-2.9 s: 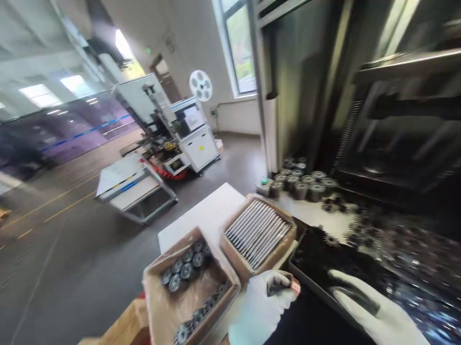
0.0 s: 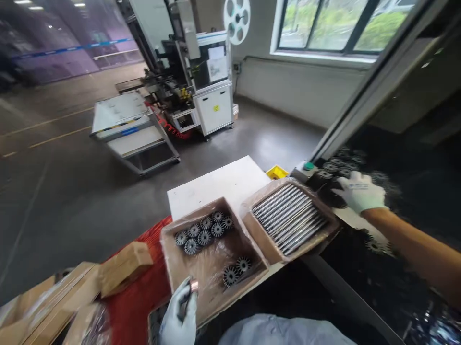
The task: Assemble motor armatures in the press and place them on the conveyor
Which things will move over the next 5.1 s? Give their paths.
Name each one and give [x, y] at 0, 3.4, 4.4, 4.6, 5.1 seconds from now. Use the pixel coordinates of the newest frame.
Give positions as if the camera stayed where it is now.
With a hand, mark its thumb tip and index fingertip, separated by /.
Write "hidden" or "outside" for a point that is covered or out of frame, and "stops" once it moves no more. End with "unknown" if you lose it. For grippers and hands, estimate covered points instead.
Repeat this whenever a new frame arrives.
copper commutator: [194, 286] outside hidden hidden outside
left hand: [195, 291]/[193, 286] outside outside outside [356, 176]/[355, 170]
right hand: [330, 186]/[338, 185] outside unknown

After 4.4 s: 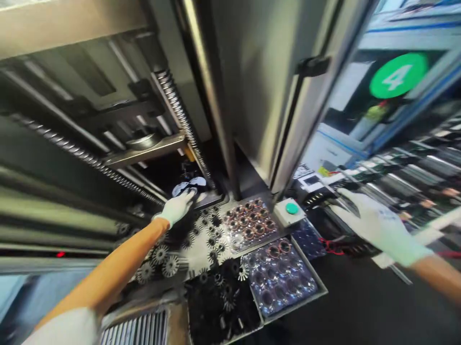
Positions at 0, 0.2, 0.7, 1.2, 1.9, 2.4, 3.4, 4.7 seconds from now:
slotted steel rotor core: hidden hidden hidden hidden [168, 265] [170, 181] [182, 180] [182, 180]
black star-shaped end insulator: hidden hidden hidden [219, 257] [169, 173] hidden hidden hidden
left hand: [193, 203]/[195, 194] [190, 199]/[194, 191] [98, 287]/[103, 268] [136, 297]/[143, 275] [147, 286]/[152, 278] [151, 188]/[151, 178] [99, 286]/[103, 266] [121, 311]/[124, 307]
right hand: [330, 208]/[331, 191] [233, 252]/[225, 243] [200, 244]/[190, 236] [224, 262]/[220, 252] [173, 173]/[172, 164] [190, 199]/[188, 191] [173, 238]/[175, 237] [177, 175]/[173, 173]

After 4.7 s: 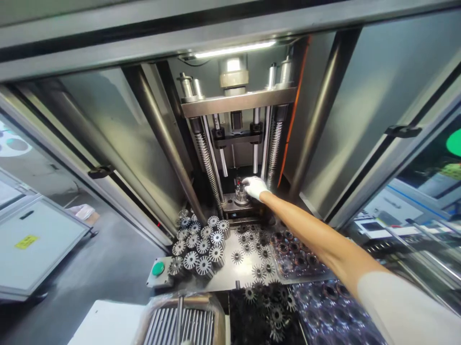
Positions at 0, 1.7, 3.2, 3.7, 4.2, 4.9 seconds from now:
steel shaft: [179, 319] [320, 289] hidden hidden hidden hidden
left hand: [196, 289]/[193, 289] [331, 316]/[328, 303] unknown
right hand: [246, 189]/[241, 187] [375, 265]/[353, 246] unknown

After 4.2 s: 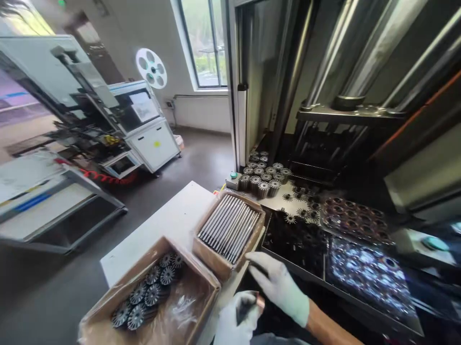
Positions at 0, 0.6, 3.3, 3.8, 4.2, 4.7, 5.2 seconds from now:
copper commutator: [259, 302] [271, 305] [326, 160] hidden hidden hidden [317, 161]
slotted steel rotor core: hidden hidden [382, 183] outside hidden hidden hidden
left hand: [261, 302]/[259, 305] [276, 307]/[270, 306] [319, 163]/[315, 165] [324, 169]/[313, 169] [326, 173]/[320, 170] [288, 166]/[293, 159] [242, 176]/[247, 172]
right hand: [255, 269]/[247, 258] [269, 280]/[264, 270] [359, 200]/[360, 194] outside unknown

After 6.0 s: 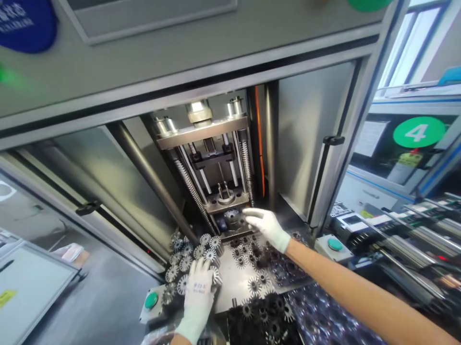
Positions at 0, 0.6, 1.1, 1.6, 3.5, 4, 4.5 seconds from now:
slotted steel rotor core: [213, 277] [211, 228] [227, 197] [228, 202] [230, 208] stops
black star-shaped end insulator: [243, 218] [227, 204] hidden hidden hidden hidden hidden
left hand: [209, 284]/[213, 272] [214, 233]/[210, 219] [225, 199]/[228, 193] [226, 200]/[226, 194] [225, 185]/[226, 192] unknown
right hand: [247, 219]/[243, 212] [232, 203]/[230, 199] [239, 306]/[237, 300] [255, 280]/[246, 281] [273, 236]/[264, 234] unknown

